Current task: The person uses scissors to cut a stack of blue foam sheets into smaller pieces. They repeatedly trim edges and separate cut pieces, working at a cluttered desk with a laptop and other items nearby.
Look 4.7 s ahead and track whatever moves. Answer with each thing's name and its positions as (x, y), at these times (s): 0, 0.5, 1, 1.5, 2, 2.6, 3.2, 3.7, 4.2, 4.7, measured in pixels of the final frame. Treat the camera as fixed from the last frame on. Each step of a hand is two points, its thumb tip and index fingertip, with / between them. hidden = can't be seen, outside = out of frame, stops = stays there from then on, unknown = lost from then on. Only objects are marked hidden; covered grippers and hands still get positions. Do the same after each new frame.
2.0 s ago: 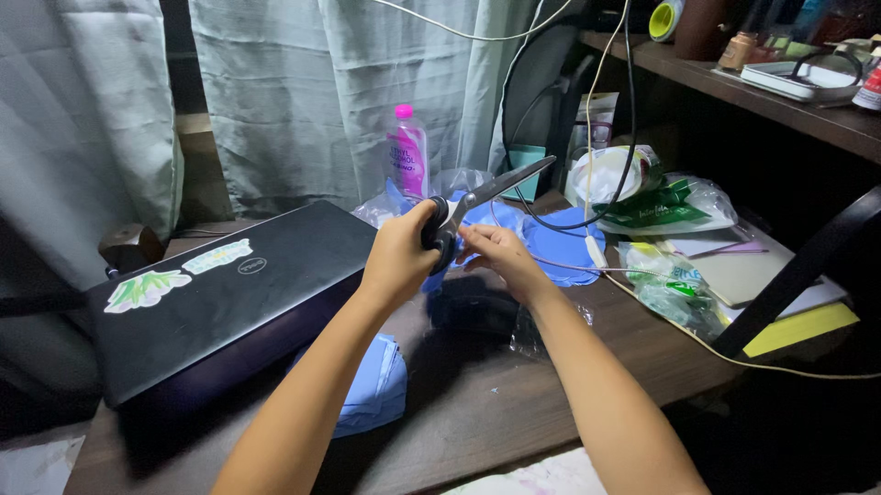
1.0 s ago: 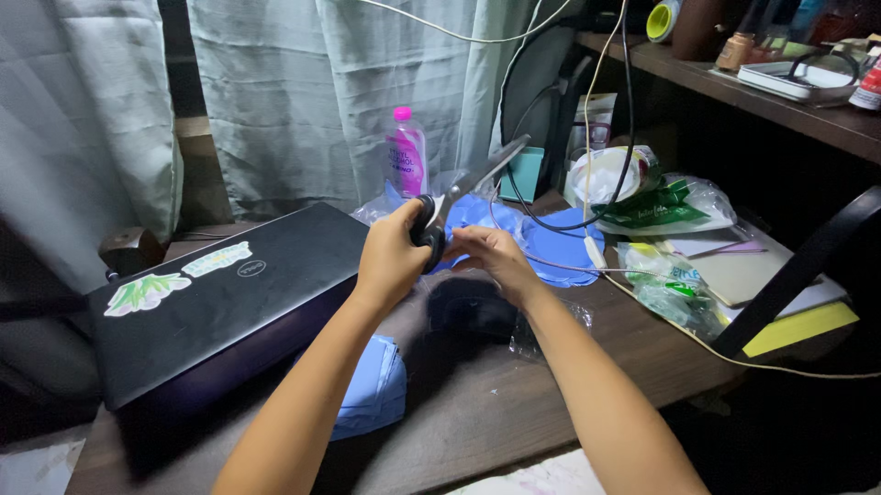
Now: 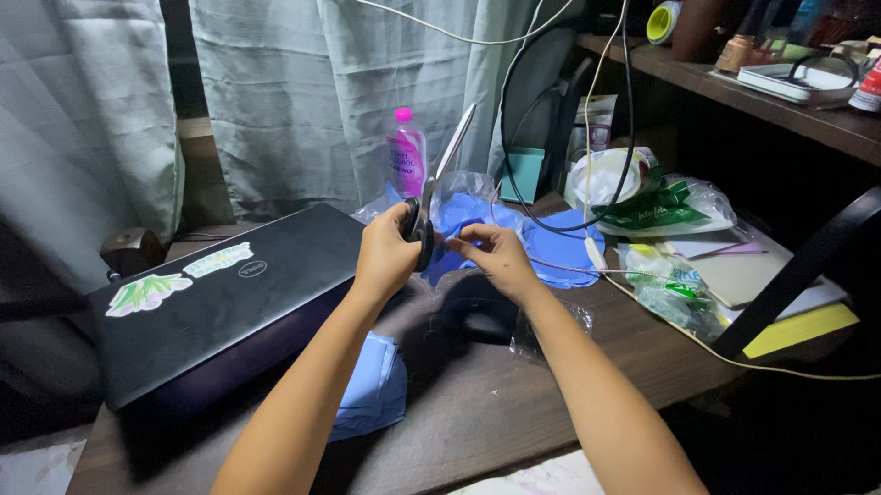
black-handled metal scissors: (427, 194) (438, 204) (431, 196) (427, 233) (420, 234) (418, 234) (456, 207) (425, 183) (456, 206) (443, 199)
rounded blue foam sheet: (442, 258) (439, 269) (441, 254) (477, 224) (473, 223) (471, 218) (445, 265) (439, 252) (450, 264) (449, 244)
left hand: (438, 238)/(425, 230) (441, 244)/(428, 231) (443, 238)/(419, 227) (415, 278)/(385, 265) (407, 276)/(389, 271) (405, 273)/(393, 278) (439, 244)/(432, 218) (412, 230)/(412, 208) (431, 249)/(434, 212) (425, 242)/(427, 215)
right hand: (453, 248)/(451, 247) (453, 255)/(453, 251) (455, 248)/(454, 243) (498, 213)/(497, 208) (499, 211)/(497, 205) (494, 212)/(493, 208) (453, 250)/(455, 244) (457, 239)/(458, 238) (468, 226)/(461, 246) (460, 239)/(458, 243)

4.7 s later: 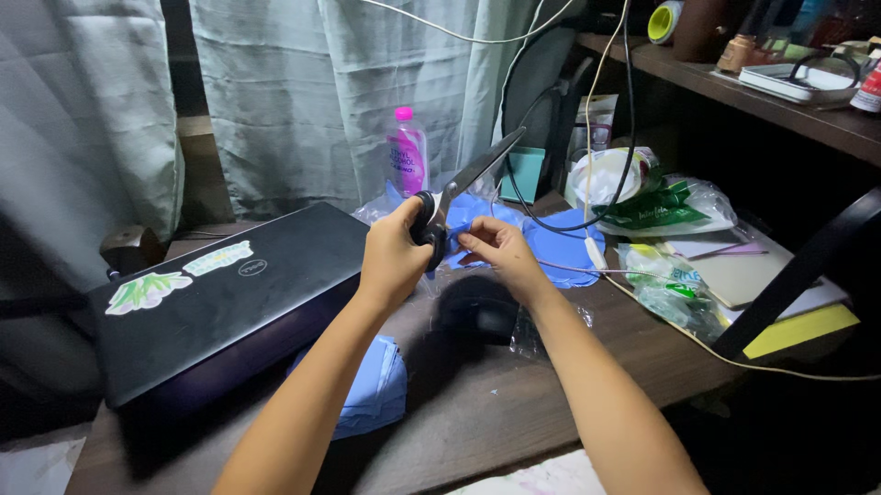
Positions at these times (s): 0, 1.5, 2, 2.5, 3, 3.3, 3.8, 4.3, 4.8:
black-handled metal scissors: (446, 197) (440, 194) (441, 193) (434, 262) (412, 267) (411, 269) (413, 265) (419, 266) (438, 224)
rounded blue foam sheet: (452, 242) (438, 262) (441, 261) (463, 225) (467, 224) (470, 225) (464, 222) (467, 216) (459, 233)
left hand: (428, 240)/(430, 212) (446, 240)/(426, 230) (445, 238)/(420, 218) (426, 307)/(395, 296) (407, 312)/(372, 312) (407, 315)/(372, 314) (410, 313)/(373, 316) (418, 317)/(382, 314) (438, 280)/(410, 252)
right hand: (463, 237)/(461, 240) (455, 250)/(452, 250) (461, 240)/(456, 240) (481, 230)/(481, 221) (480, 225)/(479, 225) (479, 226)/(480, 226) (475, 232)/(473, 232) (481, 225)/(476, 226) (472, 228)/(470, 232)

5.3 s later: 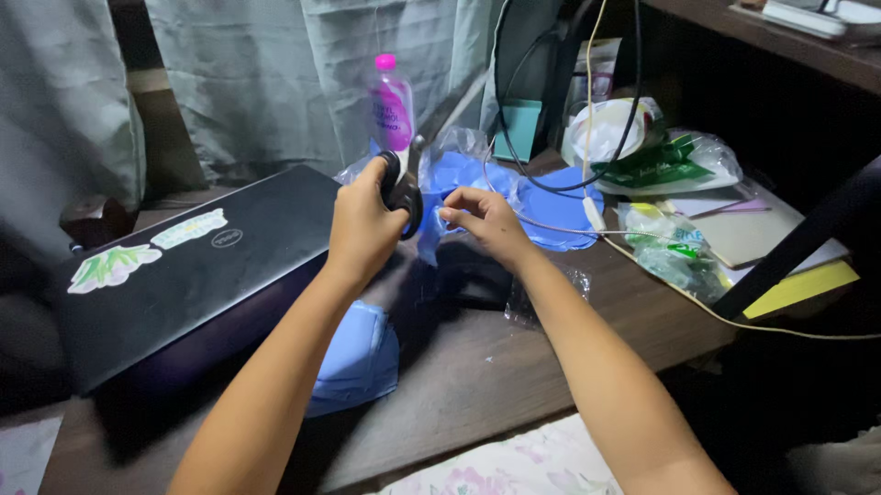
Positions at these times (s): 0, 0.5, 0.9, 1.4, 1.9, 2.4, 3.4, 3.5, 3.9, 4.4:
black-handled metal scissors: (414, 148) (416, 152) (421, 158) (415, 156) (426, 167) (414, 218) (404, 214) (404, 215) (407, 214) (426, 173)
rounded blue foam sheet: (432, 227) (430, 227) (433, 233) (427, 235) (429, 240) (460, 189) (455, 186) (454, 187) (454, 193) (454, 208)
left hand: (400, 203)/(393, 165) (401, 203)/(397, 175) (415, 206)/(401, 180) (404, 206)/(402, 179) (406, 209)/(404, 182) (394, 261)/(376, 247) (402, 251)/(383, 262) (402, 255)/(381, 263) (401, 259)/(377, 264) (428, 239)/(397, 209)
right hand: (442, 213)/(444, 216) (452, 198)/(440, 210) (443, 207)/(441, 211) (435, 213)/(437, 216) (440, 221)/(446, 218) (488, 180)/(490, 175) (491, 179)/(489, 174) (493, 178)/(491, 174) (490, 180)/(489, 178) (474, 189)/(475, 191)

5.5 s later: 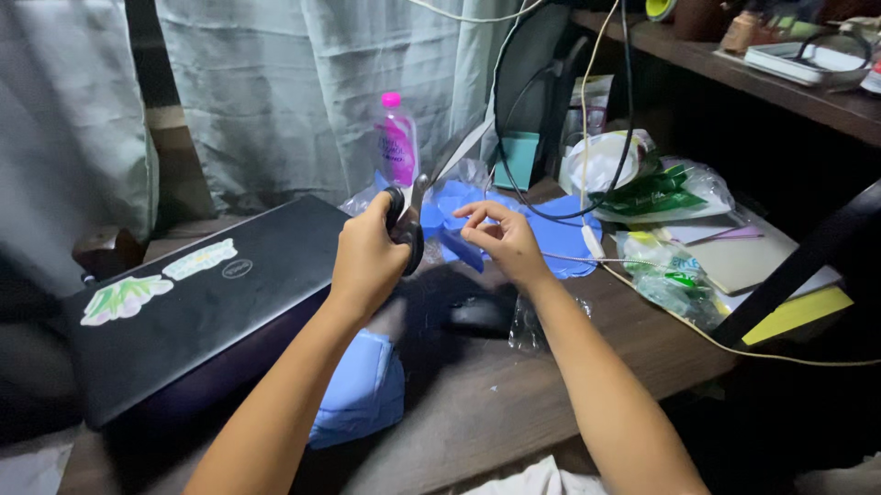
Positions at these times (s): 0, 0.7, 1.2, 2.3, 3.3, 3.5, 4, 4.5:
black-handled metal scissors: (420, 187) (433, 198) (443, 199) (432, 196) (444, 205) (432, 188) (437, 193) (423, 231)
rounded blue foam sheet: (461, 245) (446, 265) (460, 259) (445, 239) (432, 285) (432, 266) (431, 284) (453, 217)
left hand: (402, 234)/(399, 201) (443, 251)/(412, 233) (434, 257)/(418, 225) (427, 252)/(417, 231) (424, 254)/(419, 225) (411, 244)/(406, 199) (415, 240)/(408, 214) (403, 275)/(377, 263)
right hand: (464, 234)/(471, 235) (459, 227)/(450, 230) (459, 228)/(457, 228) (452, 242)/(449, 215) (446, 245)/(442, 225) (445, 251)/(441, 220) (445, 259)/(433, 242) (474, 221)/(477, 194)

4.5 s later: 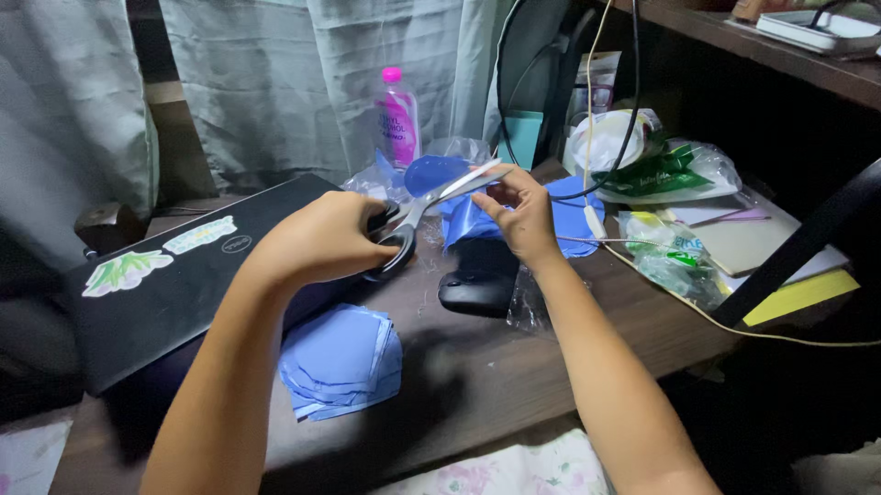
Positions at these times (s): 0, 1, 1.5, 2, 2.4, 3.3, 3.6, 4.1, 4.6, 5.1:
black-handled metal scissors: (420, 206) (404, 219) (401, 218) (419, 153) (428, 168) (437, 184) (435, 183) (416, 161) (378, 128) (374, 126)
rounded blue foam sheet: (452, 194) (453, 187) (450, 188) (450, 242) (421, 252) (404, 256) (407, 255) (397, 263) (356, 327) (349, 351)
left hand: (399, 250)/(373, 238) (398, 265)/(374, 264) (397, 260)/(371, 270) (406, 215)/(389, 188) (407, 220)/(404, 184) (416, 228)/(412, 200) (421, 237)/(408, 207) (395, 219)/(393, 195) (395, 186)/(376, 174) (393, 185)/(371, 184)
right hand: (474, 198)/(477, 170) (476, 197)/(477, 168) (476, 198)/(475, 166) (454, 222)/(475, 147) (436, 244)/(449, 163) (439, 221)/(443, 190) (441, 216)/(438, 193) (425, 244)/(423, 232) (372, 308)/(365, 289) (407, 248)/(399, 247)

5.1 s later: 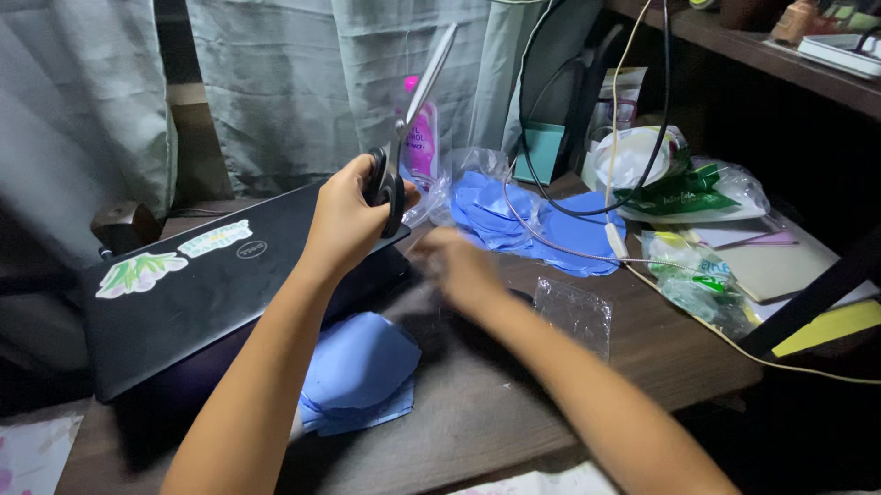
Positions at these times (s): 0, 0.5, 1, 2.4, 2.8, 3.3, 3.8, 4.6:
black-handled metal scissors: (399, 133) (399, 133) (404, 139) (392, 140) (442, 178) (432, 169) (441, 176) (446, 206)
rounded blue foam sheet: (485, 201) (482, 196) (498, 185) (473, 224) (508, 254) (496, 247) (474, 250) (508, 210)
left hand: (415, 193)/(392, 191) (416, 194)/(400, 190) (414, 197)/(403, 193) (424, 196)/(408, 195) (446, 230)/(442, 218) (452, 232)/(438, 216) (447, 230)/(422, 218) (420, 251)/(409, 236)
right hand: (424, 256)/(415, 255) (501, 222)/(494, 212) (523, 172)/(526, 165) (490, 218)/(482, 216) (510, 214)/(520, 232) (518, 187)/(491, 194) (471, 220)/(469, 209) (538, 179)/(524, 176)

